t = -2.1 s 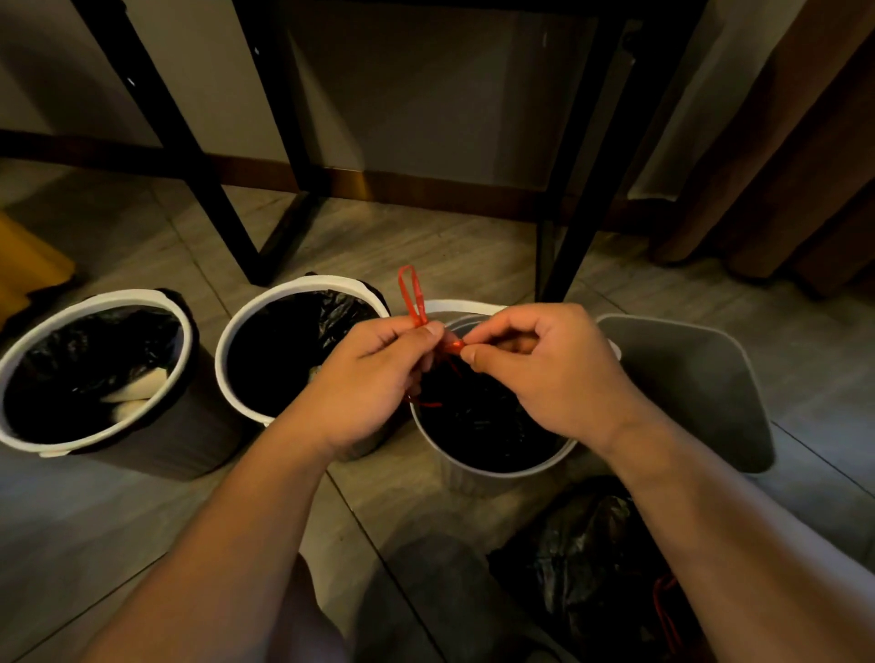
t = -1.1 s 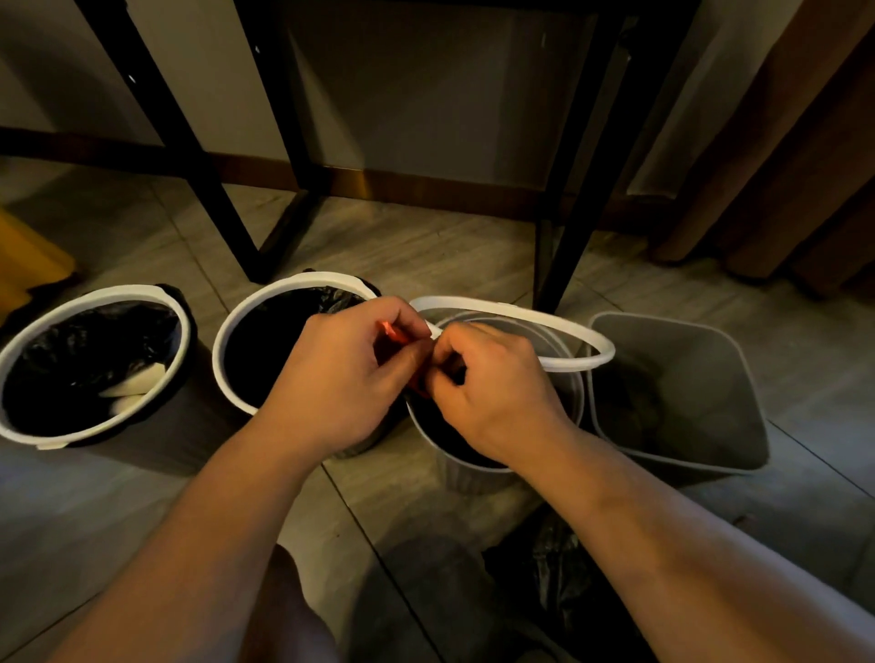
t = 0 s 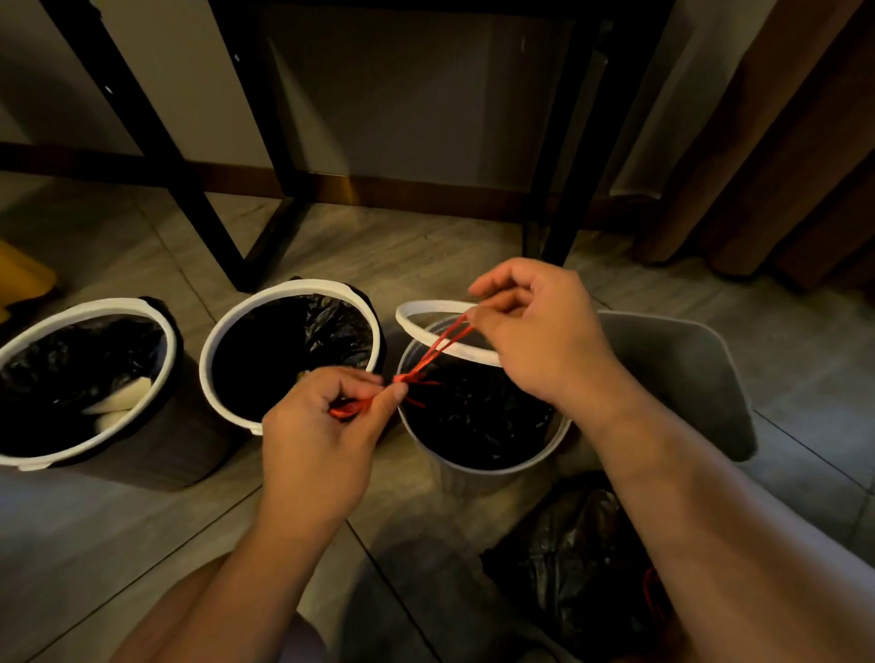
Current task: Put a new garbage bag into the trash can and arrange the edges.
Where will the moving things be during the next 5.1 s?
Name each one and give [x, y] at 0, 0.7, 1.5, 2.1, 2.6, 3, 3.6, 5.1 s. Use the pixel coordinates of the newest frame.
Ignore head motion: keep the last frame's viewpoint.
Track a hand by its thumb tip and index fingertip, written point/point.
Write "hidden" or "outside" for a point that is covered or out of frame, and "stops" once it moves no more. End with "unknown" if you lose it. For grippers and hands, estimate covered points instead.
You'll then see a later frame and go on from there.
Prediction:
black garbage bag with red drawstring: [479, 410] [487, 413] [474, 422] [493, 402] [451, 522] [461, 592] [390, 561] [26, 527]
left hand: [394, 391]/[382, 404] [350, 474]/[331, 493] [444, 403]/[451, 378] [420, 346]/[426, 329] [432, 414]/[439, 383] [459, 537]/[480, 505] [496, 528]/[474, 521] [196, 384]/[204, 366]
right hand: [477, 314]/[475, 301] [535, 293]/[534, 281] [553, 456]/[564, 447] [531, 421]/[521, 407] [528, 419]/[530, 406] [535, 424]/[526, 407] [527, 434]/[552, 446] [256, 429]/[254, 432]

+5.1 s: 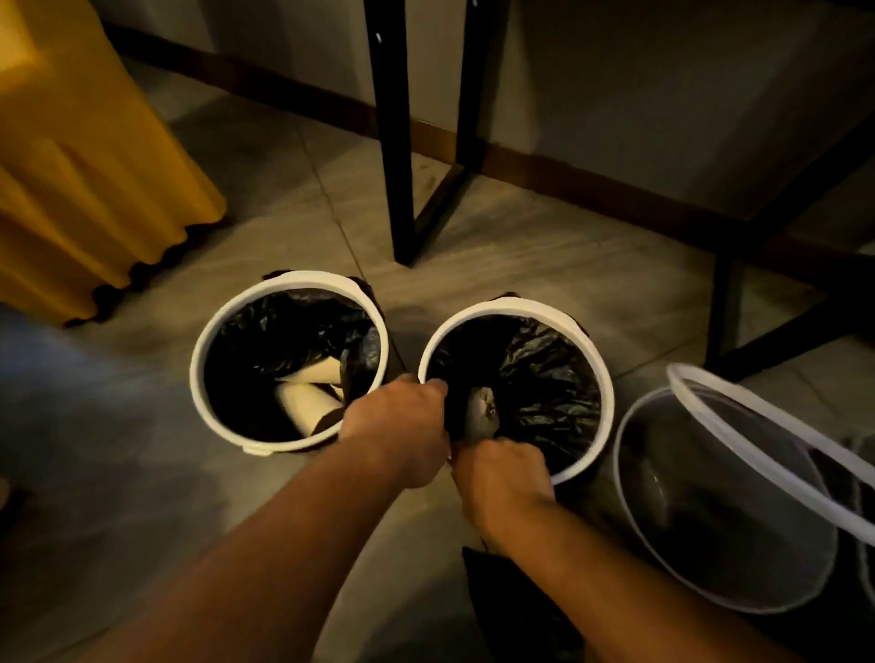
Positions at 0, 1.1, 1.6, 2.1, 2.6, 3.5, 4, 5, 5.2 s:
black garbage bag with red drawstring: [520, 385] [520, 385] [520, 385] [499, 420] [501, 422] [501, 418] [508, 422] [491, 460] [503, 468]
white trash can rim ring: [517, 391] [502, 415] [503, 418] [542, 283] [520, 369] stops
left hand: [443, 424]/[442, 397] [413, 419]/[432, 402] [400, 397]/[399, 391] [411, 414]/[407, 409] [412, 411]/[411, 414] [425, 426]/[411, 422] [425, 434]/[451, 405] [445, 490]/[409, 463] [432, 502]/[429, 487]
right hand: [471, 471]/[461, 468] [460, 483]/[456, 461] [466, 472]/[456, 434] [597, 225]/[634, 217] [568, 360]/[576, 367] [580, 370]/[585, 363] [578, 365]/[576, 375] [564, 525]/[579, 492] [600, 545]/[597, 483]

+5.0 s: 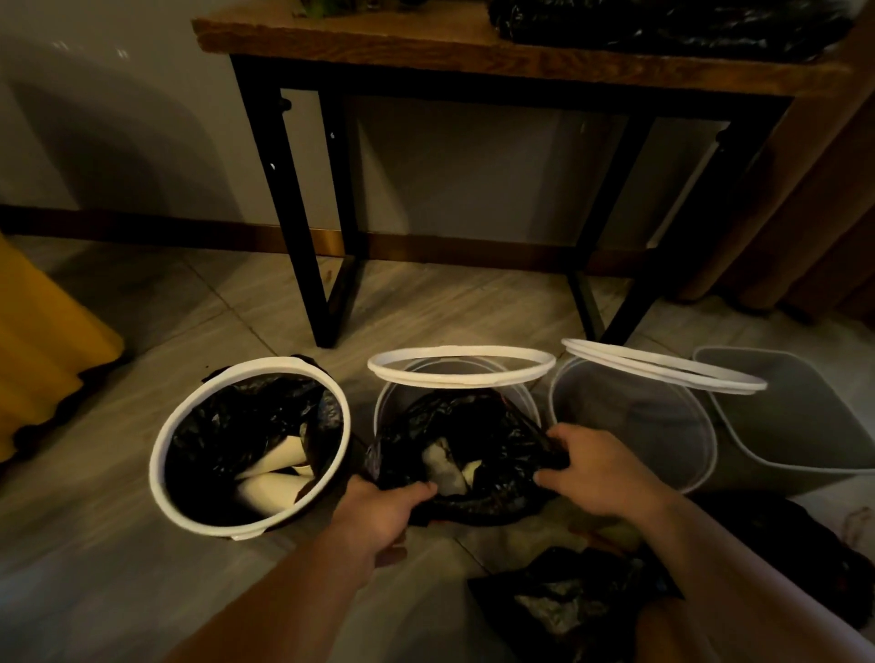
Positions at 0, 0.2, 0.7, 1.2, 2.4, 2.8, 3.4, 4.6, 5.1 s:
black garbage bag with red drawstring: [465, 458] [478, 463] [494, 471] [485, 475] [480, 478] [509, 500] [503, 489] [453, 467] [442, 476]
left hand: [437, 489]/[398, 488] [429, 509]/[422, 502] [462, 515]/[450, 479] [431, 482]/[421, 442] [398, 459]/[402, 443] [467, 441]/[478, 424] [411, 367]/[467, 402] [443, 326]/[471, 355] [447, 390]/[458, 362]
right hand: [537, 478]/[538, 451] [568, 484]/[549, 443] [517, 415]/[539, 410] [512, 431]/[507, 416] [532, 424]/[532, 421] [489, 442]/[487, 432] [502, 462]/[508, 416] [414, 454]/[426, 427] [421, 445]/[435, 443]

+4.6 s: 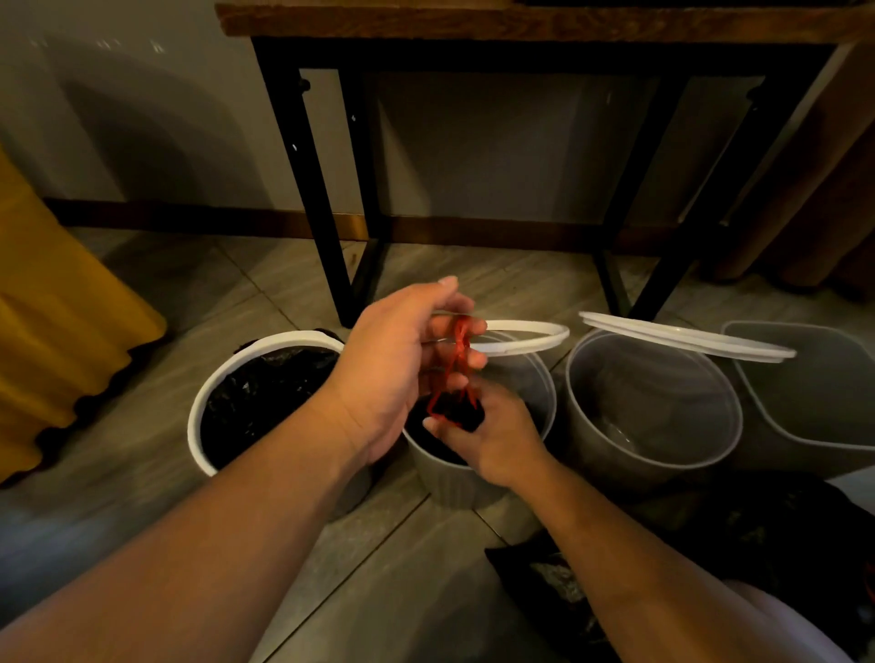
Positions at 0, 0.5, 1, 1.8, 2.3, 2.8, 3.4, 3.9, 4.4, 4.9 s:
black garbage bag with red drawstring: [458, 417] [448, 428] [455, 433] [497, 436] [488, 434] [467, 434] [458, 442] [460, 425] [446, 433] [453, 438]
left hand: [447, 281]/[476, 310] [452, 344]/[462, 316] [445, 400]/[461, 326] [510, 380]/[531, 355] [486, 354]/[508, 382] [476, 345]/[476, 351] [475, 398]/[466, 368] [441, 348]/[421, 345] [461, 390]/[448, 367] [464, 404]/[458, 380]
right hand: [427, 416]/[439, 391] [436, 410]/[450, 409] [470, 371]/[468, 391] [529, 351]/[507, 368] [509, 361]/[493, 339] [489, 403]/[512, 355] [466, 402]/[457, 394] [488, 371]/[494, 348] [454, 387]/[452, 382] [472, 376]/[459, 352]

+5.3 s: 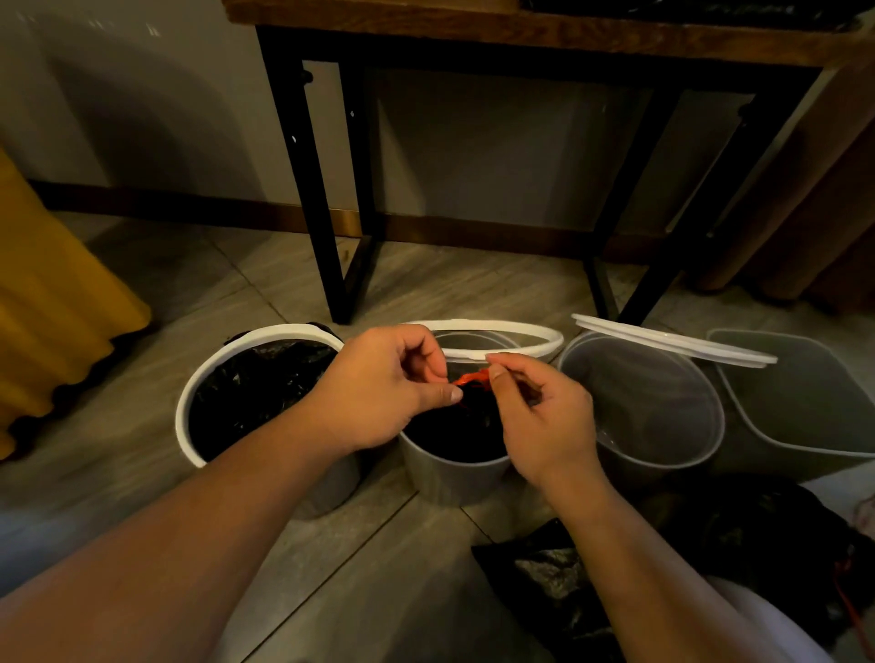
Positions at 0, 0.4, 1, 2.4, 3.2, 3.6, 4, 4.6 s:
black garbage bag with red drawstring: [459, 427] [464, 429] [468, 431] [461, 436] [468, 431] [466, 426] [467, 428] [486, 430]
left hand: [457, 400]/[444, 379] [457, 411]/[451, 386] [452, 399]/[442, 383] [464, 412]/[464, 389] [438, 418]/[423, 403] [379, 437]/[375, 435] [379, 435]/[379, 431] [460, 429]/[481, 414]
right hand: [493, 369]/[486, 355] [498, 387]/[496, 378] [497, 366]/[489, 363] [478, 400]/[481, 396] [533, 386]/[529, 376] [593, 378]/[589, 364] [589, 391]/[585, 375] [569, 462]/[561, 458]

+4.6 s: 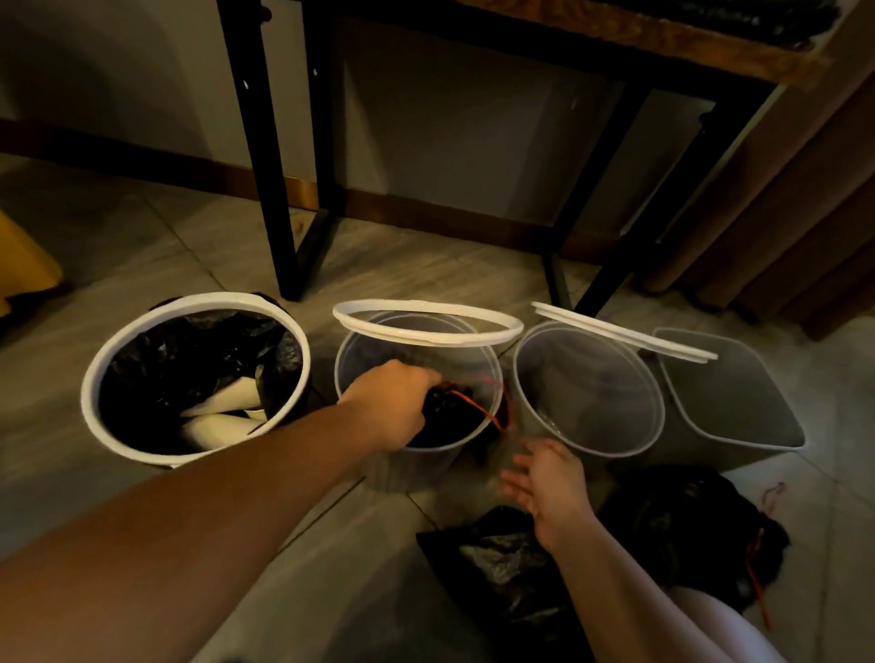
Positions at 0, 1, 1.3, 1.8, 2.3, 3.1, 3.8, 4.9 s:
black garbage bag with red drawstring: [440, 414] [397, 391] [401, 543] [421, 577] [359, 535] stops
black garbage bag with paper cups: [198, 379] [198, 379] [198, 379] [198, 379] [198, 379] [198, 379] [39, 402] [153, 389]
white trash can rim ring: [195, 379] [195, 379] [195, 379] [195, 379] [195, 379] [195, 383] [199, 215] [212, 242]
left hand: [414, 413]/[436, 397] [424, 345]/[444, 323] [435, 454]/[463, 452] [411, 514]/[403, 488] [344, 460]/[363, 452] [86, 443]/[116, 411] [93, 417]/[77, 407] [116, 397]/[110, 387]
right hand: [520, 449]/[513, 445] [475, 432]/[466, 428] [468, 409]/[455, 423] [467, 416]/[464, 430] [430, 385]/[434, 400] [160, 469]/[160, 459] [198, 173]/[174, 158] [269, 310]/[272, 315]

